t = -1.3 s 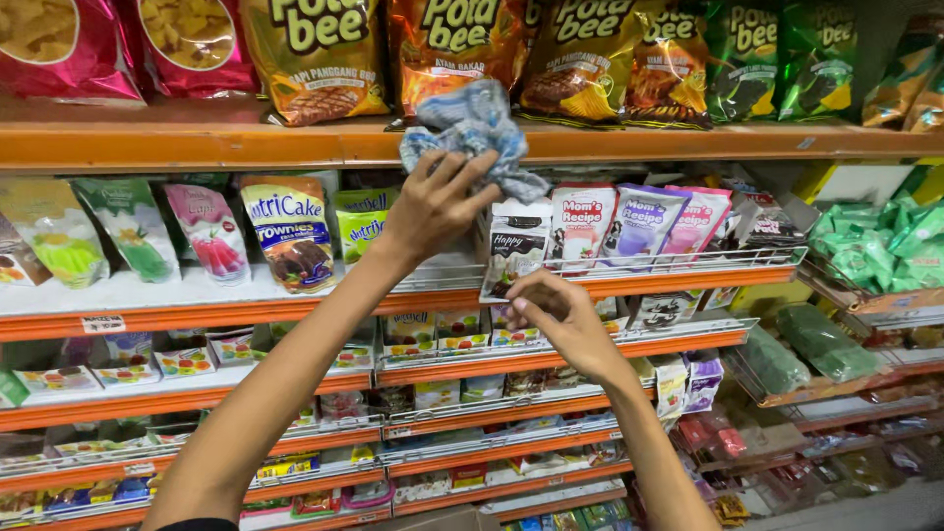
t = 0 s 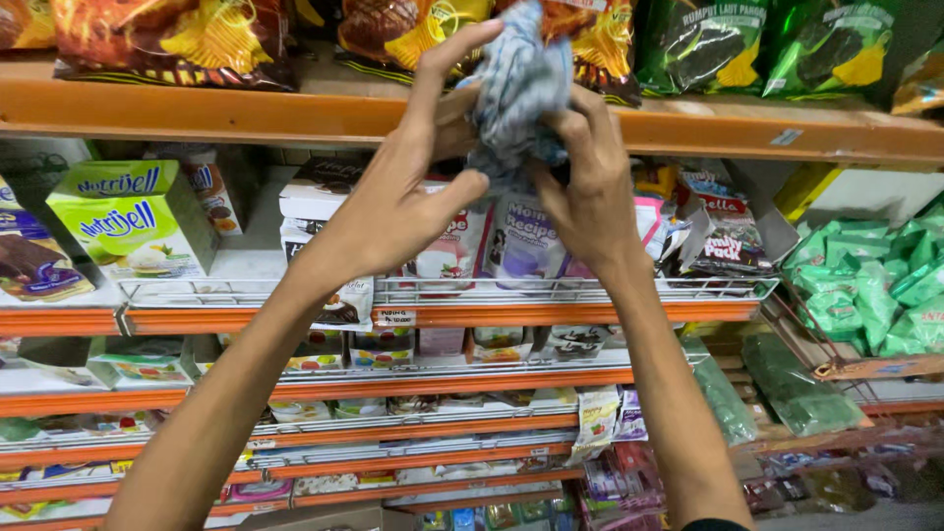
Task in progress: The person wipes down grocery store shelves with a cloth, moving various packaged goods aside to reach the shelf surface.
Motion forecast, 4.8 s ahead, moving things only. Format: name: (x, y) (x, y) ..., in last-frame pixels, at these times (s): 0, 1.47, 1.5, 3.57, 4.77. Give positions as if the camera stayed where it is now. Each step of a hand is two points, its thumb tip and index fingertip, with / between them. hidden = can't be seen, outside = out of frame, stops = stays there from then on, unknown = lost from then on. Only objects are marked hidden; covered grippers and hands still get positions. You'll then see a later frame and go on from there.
blue and white checked cloth: (519, 91) (443, 361) (449, 355) (825, 216) (636, 340)
left hand: (486, 194)/(495, 44) (390, 449)/(378, 441) (398, 450)/(388, 442) (740, 275)/(762, 228) (622, 422)/(603, 402)
right hand: (530, 166)/(561, 90) (464, 387)/(454, 372) (455, 395)/(444, 381) (805, 283)/(793, 231) (618, 382)/(656, 326)

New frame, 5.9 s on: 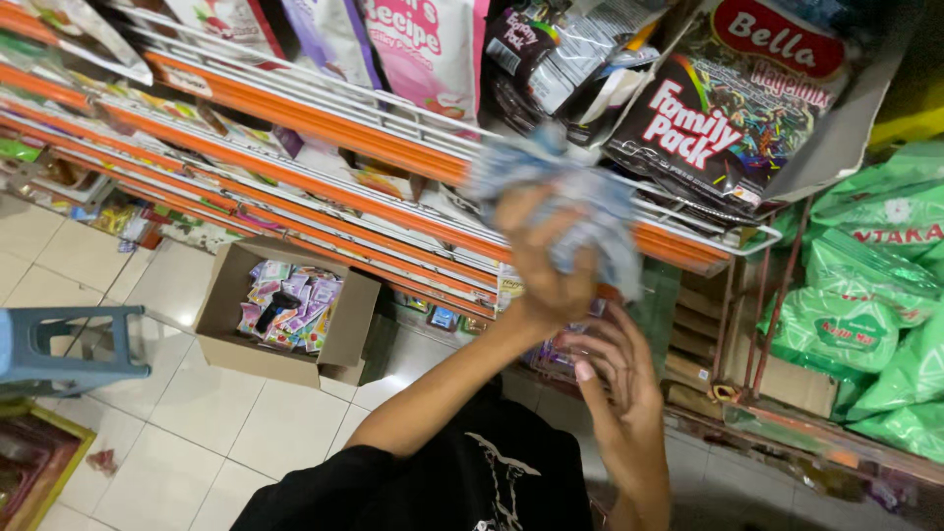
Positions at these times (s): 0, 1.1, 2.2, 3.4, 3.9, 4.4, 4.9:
blue and white checked cloth: (561, 207) (309, 122) (215, 105) (95, 86) (237, 181) (428, 234) (553, 279)
left hand: (599, 239)/(602, 215) (348, 159)/(314, 116) (242, 138)/(189, 96) (154, 137)/(103, 90) (282, 206)/(237, 193) (439, 274)/(436, 243) (475, 298)/(479, 234)
right hand: (582, 366)/(619, 307) (476, 335)/(470, 320) (272, 253)/(268, 243) (352, 265)/(355, 255) (361, 315)/(368, 299) (438, 331)/(452, 303) (570, 297)/(600, 295)

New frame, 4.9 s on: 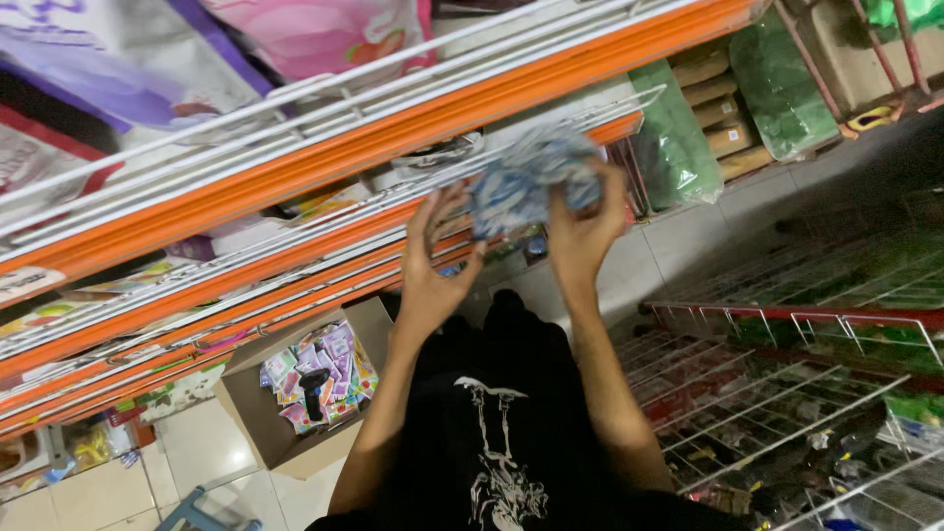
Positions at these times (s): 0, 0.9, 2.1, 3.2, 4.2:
blue and white checked cloth: (534, 180) (609, 144) (617, 107) (646, 124) (600, 187)
left hand: (482, 249)/(444, 190) (534, 205)/(543, 151) (585, 109)/(579, 70) (637, 127)/(607, 100) (573, 150)/(565, 127)
right hand: (560, 183)/(587, 161) (568, 185)/(607, 145) (592, 132)/(624, 62) (621, 152)/(663, 95) (588, 201)/(621, 161)

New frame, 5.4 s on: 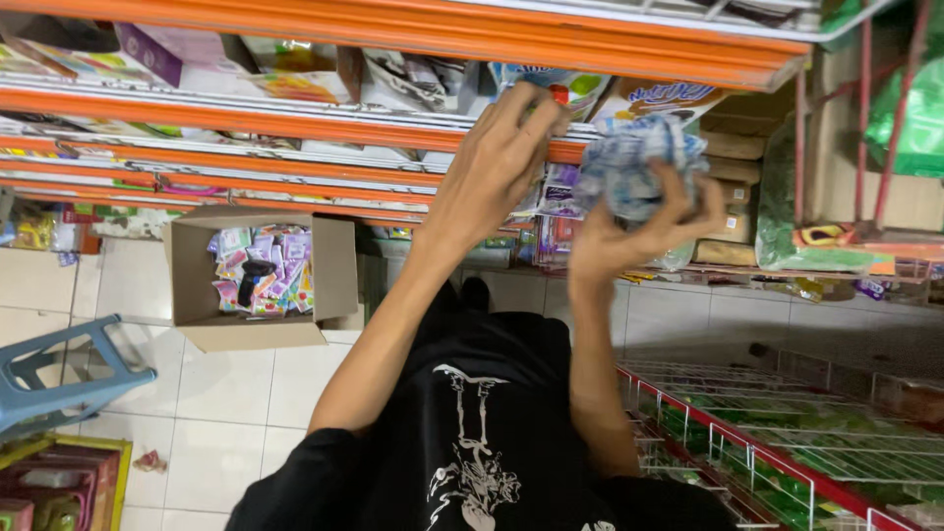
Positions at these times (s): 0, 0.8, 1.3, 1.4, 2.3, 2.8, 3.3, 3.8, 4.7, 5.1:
blue and white checked cloth: (639, 170) (302, 178) (377, 180) (332, 201) (582, 179) (654, 175) (488, 148) (383, 166) (16, 168) (89, 174)
blue jelly packet with fruit picture: (549, 86) (554, 119) stops
left hand: (544, 146)/(554, 121) (287, 217)/(283, 189) (356, 228)/(344, 204) (352, 235)/(330, 208) (507, 227)/(491, 215) (603, 214)/(628, 187) (495, 188)/(468, 162) (423, 200)/(380, 172) outside (100, 198)/(22, 171)
right hand: (603, 173)/(659, 158) (322, 230)/(292, 184) (398, 227)/(401, 185) (357, 243)/(344, 196) (556, 194)/(572, 166) (664, 217)/(613, 225) (584, 243)/(557, 224) (447, 273)/(444, 253) (224, 287)/(227, 262) (218, 320)/(220, 296)

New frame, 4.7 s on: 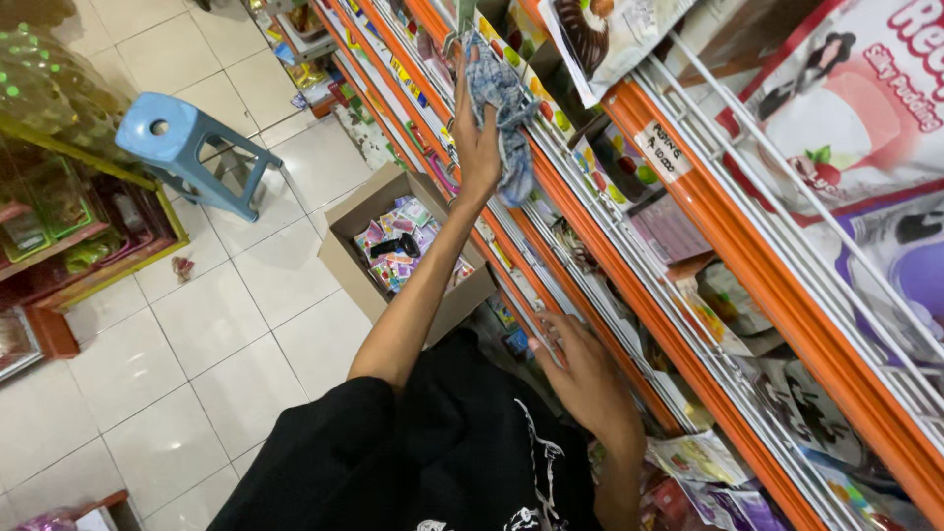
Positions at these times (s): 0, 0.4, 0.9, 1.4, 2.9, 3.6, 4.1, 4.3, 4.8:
blue and white checked cloth: (499, 115) (524, 160) (511, 143) (572, 253) outside outside outside (703, 389) (641, 335)
left hand: (499, 102)/(474, 58) (501, 171)/(504, 124) (490, 173)/(502, 128) (540, 264)/(564, 230) outside outside outside (716, 410)/(695, 379) (649, 354)/(634, 331)
right hand: (535, 338)/(541, 312) (493, 342)/(503, 320) (492, 340)/(504, 320) (572, 353)/(576, 344) outside outside outside outside outside/(680, 509)

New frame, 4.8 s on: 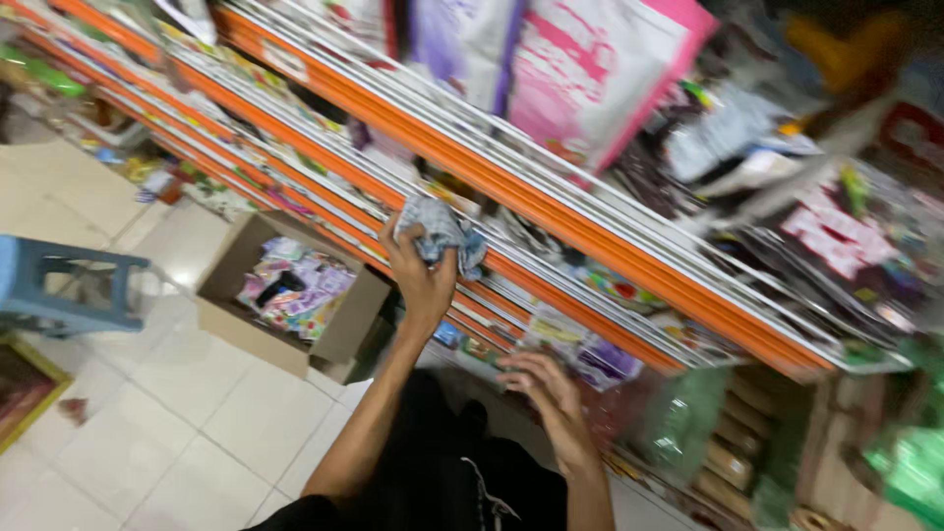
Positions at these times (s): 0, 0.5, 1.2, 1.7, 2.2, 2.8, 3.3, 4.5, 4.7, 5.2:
blue and white checked cloth: (440, 236) (336, 257) (347, 230) (388, 258) (375, 258) (395, 241) (433, 242) (460, 274) (507, 334) (330, 193)
left hand: (456, 250)/(429, 234) (336, 258)/(310, 239) (341, 233)/(324, 210) (372, 257)/(360, 227) (357, 250)/(335, 225) (389, 244)/(368, 222) (444, 249)/(404, 234) (462, 282)/(432, 258) (490, 335)/(475, 302) (337, 207)/(308, 192)
right hand: (530, 372)/(515, 357) (377, 288)/(375, 290) (442, 267)/(436, 271) (432, 282)/(429, 288) (376, 290)/(375, 296) (447, 302)/(447, 314) (534, 357)/(529, 360) (538, 362)/(530, 355) (507, 347)/(496, 341) (420, 307)/(416, 311)

